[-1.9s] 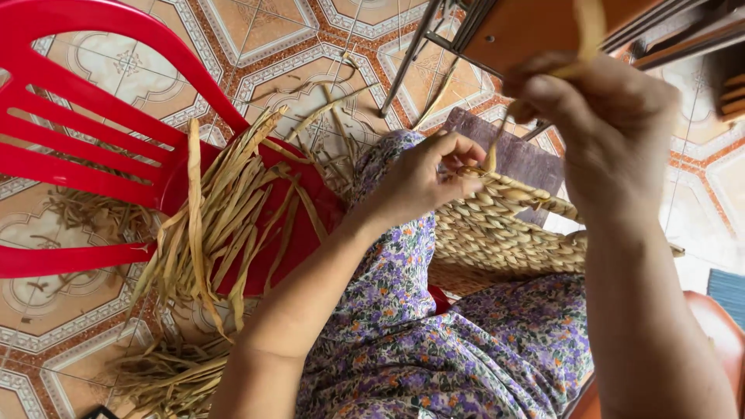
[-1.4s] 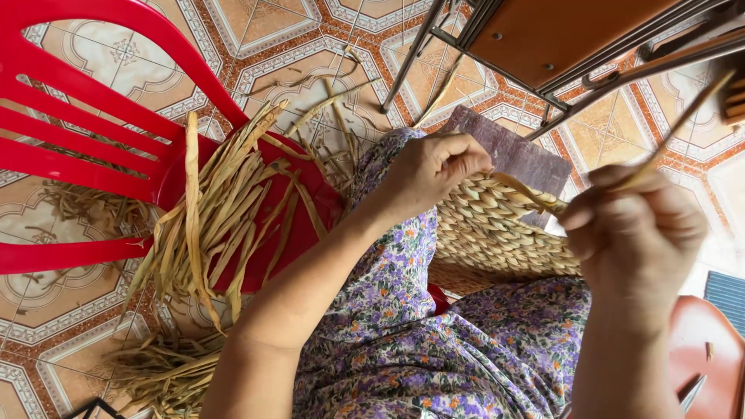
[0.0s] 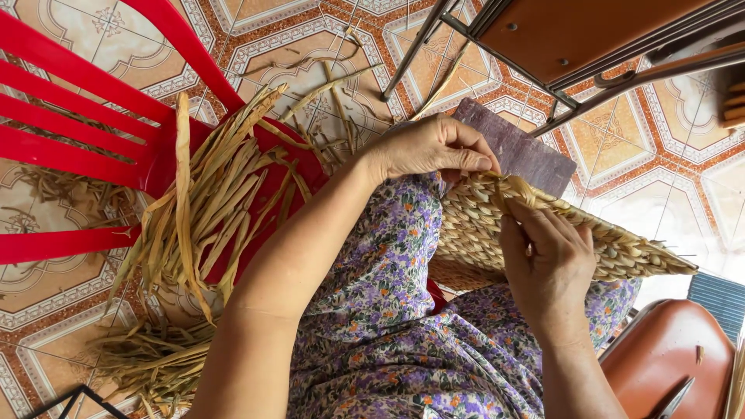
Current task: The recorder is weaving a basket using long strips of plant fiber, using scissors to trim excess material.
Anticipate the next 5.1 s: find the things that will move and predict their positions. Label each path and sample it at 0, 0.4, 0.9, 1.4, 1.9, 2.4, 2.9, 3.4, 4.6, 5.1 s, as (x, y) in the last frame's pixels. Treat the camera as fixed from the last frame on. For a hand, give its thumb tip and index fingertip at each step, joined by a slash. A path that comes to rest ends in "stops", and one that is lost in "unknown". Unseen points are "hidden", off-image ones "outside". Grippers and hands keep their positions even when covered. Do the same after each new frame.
woven basket: (501, 233) (514, 237) (514, 234) (513, 233) (525, 239) (541, 254) (521, 247) (496, 243) (495, 239) (504, 242)
dried plant fiber strip: (510, 198) (497, 178) (492, 131) (459, 107) (466, 95) (569, 83) (580, 217) (509, 195) (513, 192) (521, 183)
left hand: (487, 157)/(497, 167) (468, 133)/(457, 142) (467, 125)/(479, 139) (451, 62)/(468, 75) (455, 15)/(479, 29) (535, 127)/(537, 25) (499, 185)/(494, 175) (484, 185)/(479, 177) (482, 166)/(494, 174) (480, 152)/(482, 164)
right hand: (509, 219)/(512, 205) (543, 215)/(550, 208) (518, 181)/(520, 164) (525, 189)/(532, 158) (509, 183)/(505, 167) (552, 110)/(548, 110) (636, 182)/(624, 170) (512, 220)/(525, 224) (514, 206)/(529, 215) (534, 214)/(535, 202)

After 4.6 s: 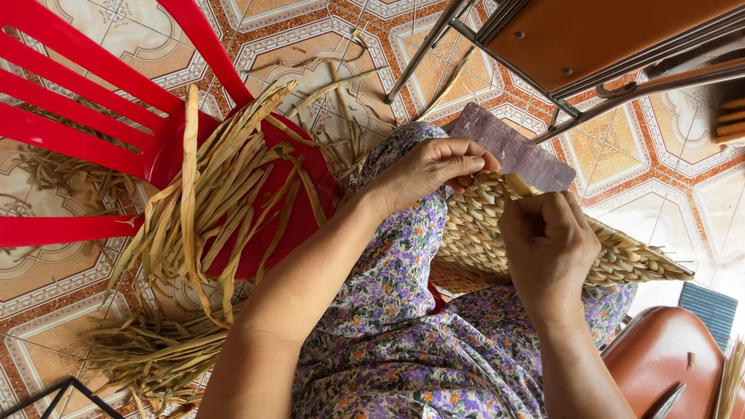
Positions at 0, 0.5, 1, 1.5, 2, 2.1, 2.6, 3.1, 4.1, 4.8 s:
woven basket: (495, 233) (504, 236) (507, 240) (509, 240) (514, 246) (514, 246) (545, 242) (565, 247) (515, 241) (508, 236)
dried plant fiber strip: (512, 189) (521, 180) (462, 140) (475, 123) (463, 111) (482, 113) (493, 211) (491, 215) (444, 134) (429, 133)
left hand: (482, 163)/(494, 171) (480, 150)/(482, 162) (424, 81)/(432, 92) (475, 115)/(485, 135) (467, 131)/(475, 135) (473, 141)/(480, 135) (492, 184)/(496, 173) (484, 186)/(494, 178) (410, 96)/(420, 106) (468, 180)/(482, 178)
right hand: (513, 203)/(528, 212) (533, 208)/(535, 197) (510, 196)/(518, 167) (511, 197)/(523, 152) (482, 177)/(489, 138) (468, 165)/(473, 150) (496, 248)/(491, 239) (512, 221)/(509, 228) (534, 159)/(525, 151) (443, 142)/(451, 142)

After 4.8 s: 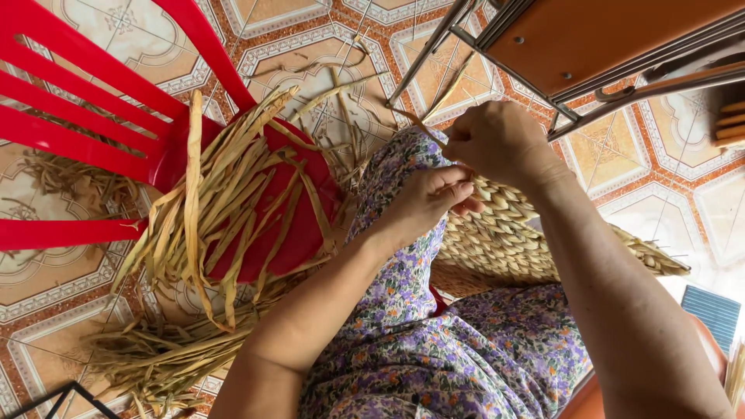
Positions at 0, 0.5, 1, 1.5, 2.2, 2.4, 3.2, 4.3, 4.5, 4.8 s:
woven basket: (512, 239) (563, 258) (584, 272) (580, 274) (599, 278) (597, 279) (588, 271) (592, 275) (594, 277) (599, 278)
dried plant fiber strip: (433, 137) (483, 208) (499, 223) (494, 209) (495, 226) (493, 229) (484, 225) (500, 215) (506, 212) (507, 211)
left hand: (472, 183)/(486, 182) (473, 180)/(502, 170) (495, 194)/(508, 177) (504, 193)/(504, 176) (488, 192)/(513, 183) (509, 189)/(519, 182) (504, 176)/(509, 182) (500, 198)/(493, 184) (506, 189)/(502, 180) (509, 193)/(503, 188)
right hand: (447, 146)/(455, 147) (470, 252)/(465, 244) (515, 239)/(516, 222) (497, 251)/(495, 243) (533, 230)/(523, 237) (524, 229)/(515, 233) (512, 215)/(515, 223) (522, 216)/(528, 201) (522, 214)/(525, 193) (518, 222)/(525, 201)

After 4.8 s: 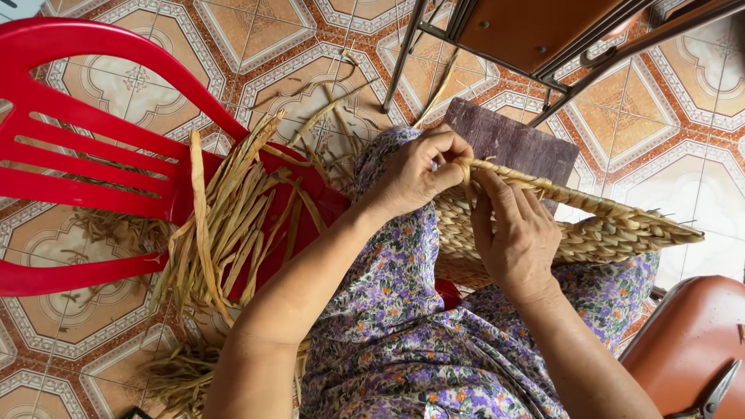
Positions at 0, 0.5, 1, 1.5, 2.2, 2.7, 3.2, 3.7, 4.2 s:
woven basket: (565, 233) (561, 235) (572, 239) (575, 240) (562, 239) (547, 236) (515, 229) (533, 234) (541, 239)
dried plant fiber strip: (469, 186) (470, 187) (476, 173) (484, 185) (462, 178) (439, 179) (459, 140) (515, 142) (521, 136)
left hand: (467, 168)/(461, 164) (464, 183)/(457, 162) (464, 168)/(460, 164) (470, 181)/(464, 163) (449, 162)/(469, 163) (454, 160)/(463, 163) (455, 143)/(457, 146) (444, 161)/(471, 159) (465, 178)/(476, 167)
right hand: (483, 195)/(483, 172) (484, 197)/(483, 169) (477, 209)/(482, 167) (496, 209)/(509, 190) (479, 189)/(484, 174) (463, 194)/(470, 180) (531, 164)/(533, 162) (512, 142)/(508, 151) (509, 189)/(515, 145)

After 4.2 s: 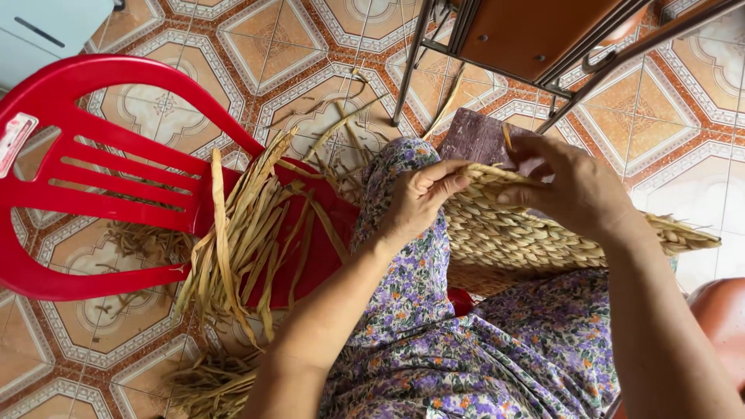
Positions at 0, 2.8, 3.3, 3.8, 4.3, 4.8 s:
woven basket: (541, 239) (513, 223) stops
dried plant fiber strip: (508, 140) (503, 154) stops
dried plant fiber strip: hidden hidden (223, 218) (244, 269) (461, 226) (463, 202)
metal scissors: (731, 392) (731, 392) (731, 392) (731, 392) (731, 392) (728, 415)
left hand: (463, 183)/(474, 172) (307, 212)/(296, 205) (213, 182)/(224, 174) (118, 158)/(182, 161) (429, 143)/(446, 142) (461, 195)/(469, 186)

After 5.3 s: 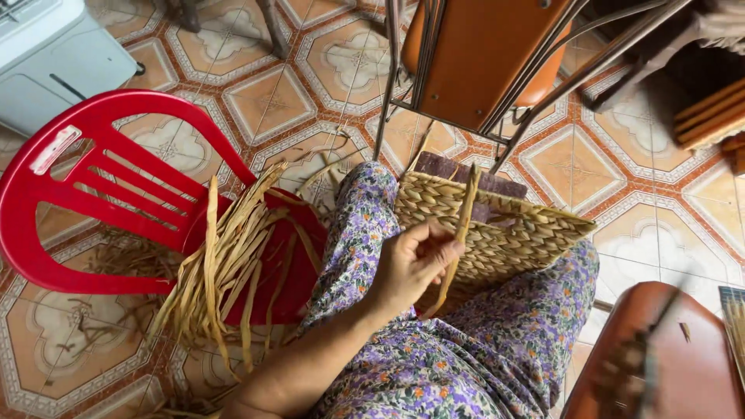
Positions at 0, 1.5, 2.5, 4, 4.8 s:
woven basket: (489, 236) (489, 236) (489, 236) (481, 274) (468, 265)
dried plant fiber strip: (461, 233) (290, 145) (479, 229) (562, 252) (591, 344)
metal scissors: hidden (452, 288) outside outside outside
left hand: (455, 245)/(456, 247) (243, 124)/(257, 126) (414, 244)/(413, 239) (545, 228)/(542, 220) (532, 217)/(541, 203)

